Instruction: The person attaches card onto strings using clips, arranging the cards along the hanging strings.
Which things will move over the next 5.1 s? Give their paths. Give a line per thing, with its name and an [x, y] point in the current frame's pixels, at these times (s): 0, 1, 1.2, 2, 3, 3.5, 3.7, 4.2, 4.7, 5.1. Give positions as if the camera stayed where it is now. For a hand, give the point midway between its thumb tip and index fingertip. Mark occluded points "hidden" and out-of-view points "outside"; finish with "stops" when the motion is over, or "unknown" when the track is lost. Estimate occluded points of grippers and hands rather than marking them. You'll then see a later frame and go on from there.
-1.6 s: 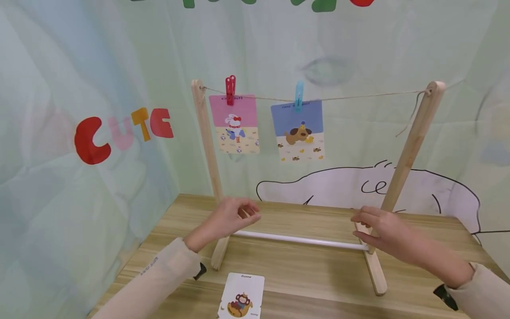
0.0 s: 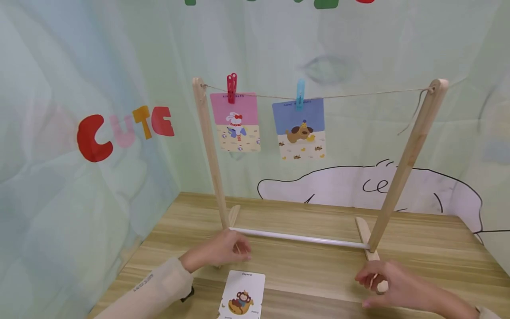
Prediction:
left hand: [241, 253] [229, 276] stops
right hand: [349, 290] [357, 313] unknown

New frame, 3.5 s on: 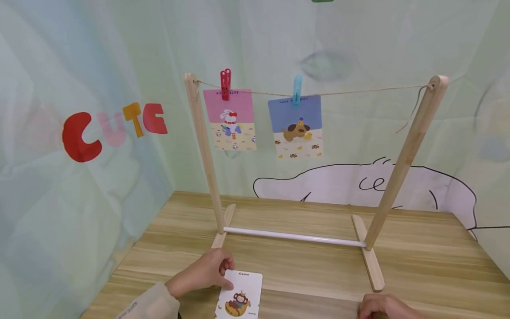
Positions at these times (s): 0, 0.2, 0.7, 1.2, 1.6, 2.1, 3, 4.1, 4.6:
white monkey card: [239, 297] [239, 297] [239, 296] [239, 296] [239, 296] [239, 296] [240, 292] [242, 288] [246, 284]
light blue clothespin: hidden hidden hidden hidden hidden hidden [359, 312] [362, 309] [365, 303]
left hand: [224, 276] [224, 275] [224, 276] [224, 275] [224, 274] [225, 272] [227, 265] [229, 257] [233, 252]
right hand: outside outside outside outside [348, 318] [349, 318] [355, 307] [356, 299] [357, 293]

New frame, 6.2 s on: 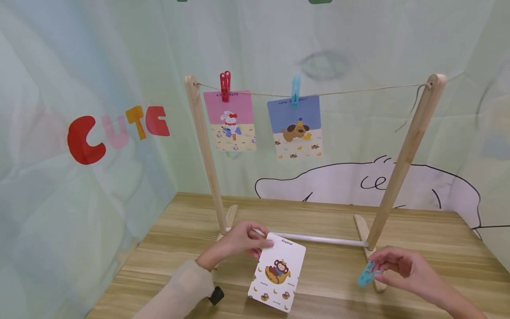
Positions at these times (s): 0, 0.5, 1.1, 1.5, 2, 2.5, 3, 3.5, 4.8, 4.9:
white monkey card: [277, 271] [286, 268] [293, 261] [300, 253] [309, 245] [315, 239] [319, 235] [325, 232] [335, 213] [335, 211]
light blue clothespin: [368, 274] [370, 265] [372, 255] [373, 245] [376, 238] [378, 231] [380, 226] [384, 220] [388, 206] [389, 204]
left hand: [261, 240] [270, 238] [275, 230] [282, 223] [290, 215] [294, 210] [298, 205] [303, 201] [311, 184] [311, 183]

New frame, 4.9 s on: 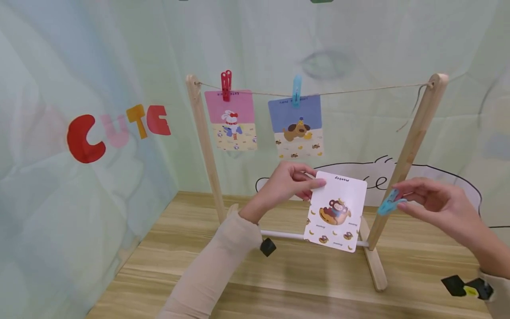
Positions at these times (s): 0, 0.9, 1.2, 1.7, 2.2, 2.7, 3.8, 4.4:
white monkey card: [335, 211] [345, 199] [347, 193] [352, 181] [356, 171] [358, 163] [363, 144] [368, 136]
light blue clothespin: [390, 204] [398, 189] [401, 182] [399, 162] [398, 141] [401, 122] [402, 91] [405, 77]
left hand: [312, 182] [318, 170] [321, 165] [322, 154] [324, 143] [326, 137] [330, 120] [332, 112]
right hand: [386, 197] [396, 185] [398, 177] [398, 159] [400, 140] [403, 121] [403, 87] [402, 72]

